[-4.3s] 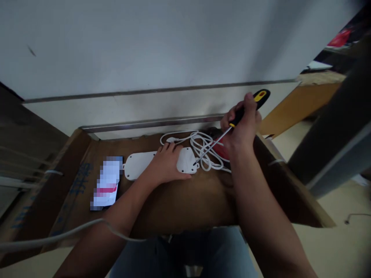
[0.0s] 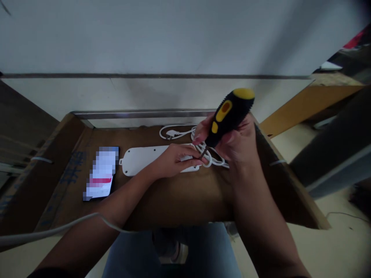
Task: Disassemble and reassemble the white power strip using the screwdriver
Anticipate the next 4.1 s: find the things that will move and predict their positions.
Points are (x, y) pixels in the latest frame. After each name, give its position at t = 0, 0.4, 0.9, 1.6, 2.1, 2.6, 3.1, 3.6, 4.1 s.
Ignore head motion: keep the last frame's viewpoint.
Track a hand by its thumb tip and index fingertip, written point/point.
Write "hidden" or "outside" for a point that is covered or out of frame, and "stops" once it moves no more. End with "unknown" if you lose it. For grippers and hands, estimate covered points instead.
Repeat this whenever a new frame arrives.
left hand: (205, 164)/(208, 164) (210, 166)/(199, 165) (206, 161)/(210, 161) (209, 159)/(208, 159) (207, 160)/(209, 159) (209, 161)/(200, 158) (210, 162)/(203, 160) (209, 162)/(208, 160) (209, 164)/(208, 159)
right hand: (226, 141)/(206, 121) (221, 144)/(208, 129) (222, 146)/(208, 110) (212, 151)/(208, 125) (213, 144)/(207, 127) (205, 146)/(213, 126) (205, 150)/(204, 126) (209, 143)/(209, 113) (205, 139)/(212, 113)

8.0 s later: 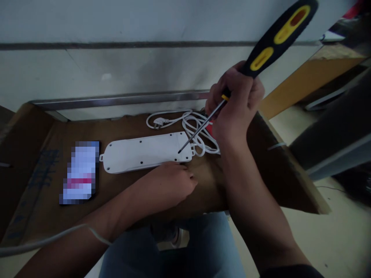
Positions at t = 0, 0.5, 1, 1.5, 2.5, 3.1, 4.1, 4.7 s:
black and yellow screwdriver: (228, 93) (204, 107) (193, 120) (180, 131) (177, 131) (180, 128) (180, 127) (169, 120)
left hand: (185, 186)/(185, 190) (182, 186)/(183, 187) (172, 161)/(171, 159) (182, 158)/(179, 155) (190, 155)/(186, 151) (183, 151)/(188, 149) (186, 160)/(185, 153) (188, 156)/(173, 150)
right hand: (232, 67)/(222, 86) (195, 87)/(198, 102) (175, 132)/(181, 129) (172, 145)/(179, 126) (170, 158)/(171, 114) (177, 142)/(173, 117) (175, 146)/(182, 116) (172, 160)/(184, 119)

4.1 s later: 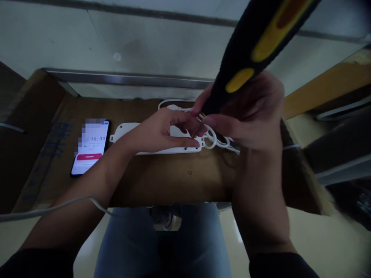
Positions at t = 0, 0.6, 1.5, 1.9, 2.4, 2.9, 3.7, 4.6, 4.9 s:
black and yellow screwdriver: (210, 107) (201, 98) (214, 106) (213, 108) (218, 105) (222, 105) (255, 85) (254, 70) (244, 73)
left hand: (201, 147)/(200, 140) (203, 143)/(187, 136) (202, 147)/(197, 142) (204, 145)/(195, 142) (193, 148)/(199, 133) (179, 153)/(195, 127) (186, 152)/(187, 144) (191, 168)/(187, 173) (192, 168)/(186, 173)
right hand: (199, 128)/(217, 95) (195, 141)/(217, 99) (190, 131)/(201, 110) (198, 130)/(214, 94) (210, 102)/(213, 85) (214, 96)/(210, 83) (246, 72)/(246, 58) (266, 54)/(265, 32) (242, 65)/(242, 45)

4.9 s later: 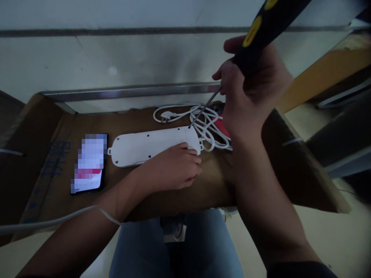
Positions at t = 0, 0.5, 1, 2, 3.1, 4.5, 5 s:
black and yellow screwdriver: (230, 76) (210, 80) (211, 74) (215, 72) (212, 73) (211, 77) (214, 75)
left hand: (193, 174)/(188, 179) (192, 141)/(192, 145) (186, 133)/(189, 126) (197, 115)/(200, 115) (196, 114)/(201, 111) (204, 117)/(195, 117) (203, 116)/(198, 114)
right hand: (227, 69)/(223, 50) (199, 85)/(204, 60) (206, 77)/(208, 60) (205, 84)/(210, 63) (204, 80)/(207, 76) (195, 80)/(202, 69) (195, 81)/(218, 68)

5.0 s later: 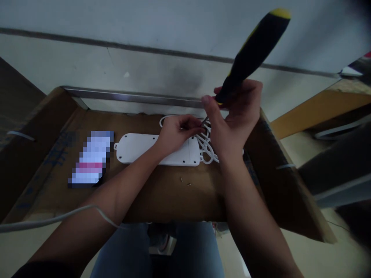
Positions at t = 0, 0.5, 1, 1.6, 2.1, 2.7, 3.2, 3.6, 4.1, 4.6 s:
black and yellow screwdriver: (221, 98) (215, 93) (220, 94) (225, 99) (222, 96) (227, 94) (228, 94) (230, 94) (230, 94) (227, 95)
left hand: (207, 130)/(202, 128) (207, 129)/(201, 128) (207, 130)/(206, 128) (206, 133)/(202, 131) (206, 130)/(204, 130) (194, 131)/(204, 125) (186, 130)/(200, 123) stops
right hand: (204, 100)/(226, 92) (205, 100)/(218, 82) (213, 96)/(222, 96) (206, 99)/(219, 84) (209, 97)/(226, 98) (217, 93)/(219, 97) (219, 95)/(217, 94) (221, 94)/(219, 93) (221, 93)/(221, 93) (219, 95)/(217, 94)

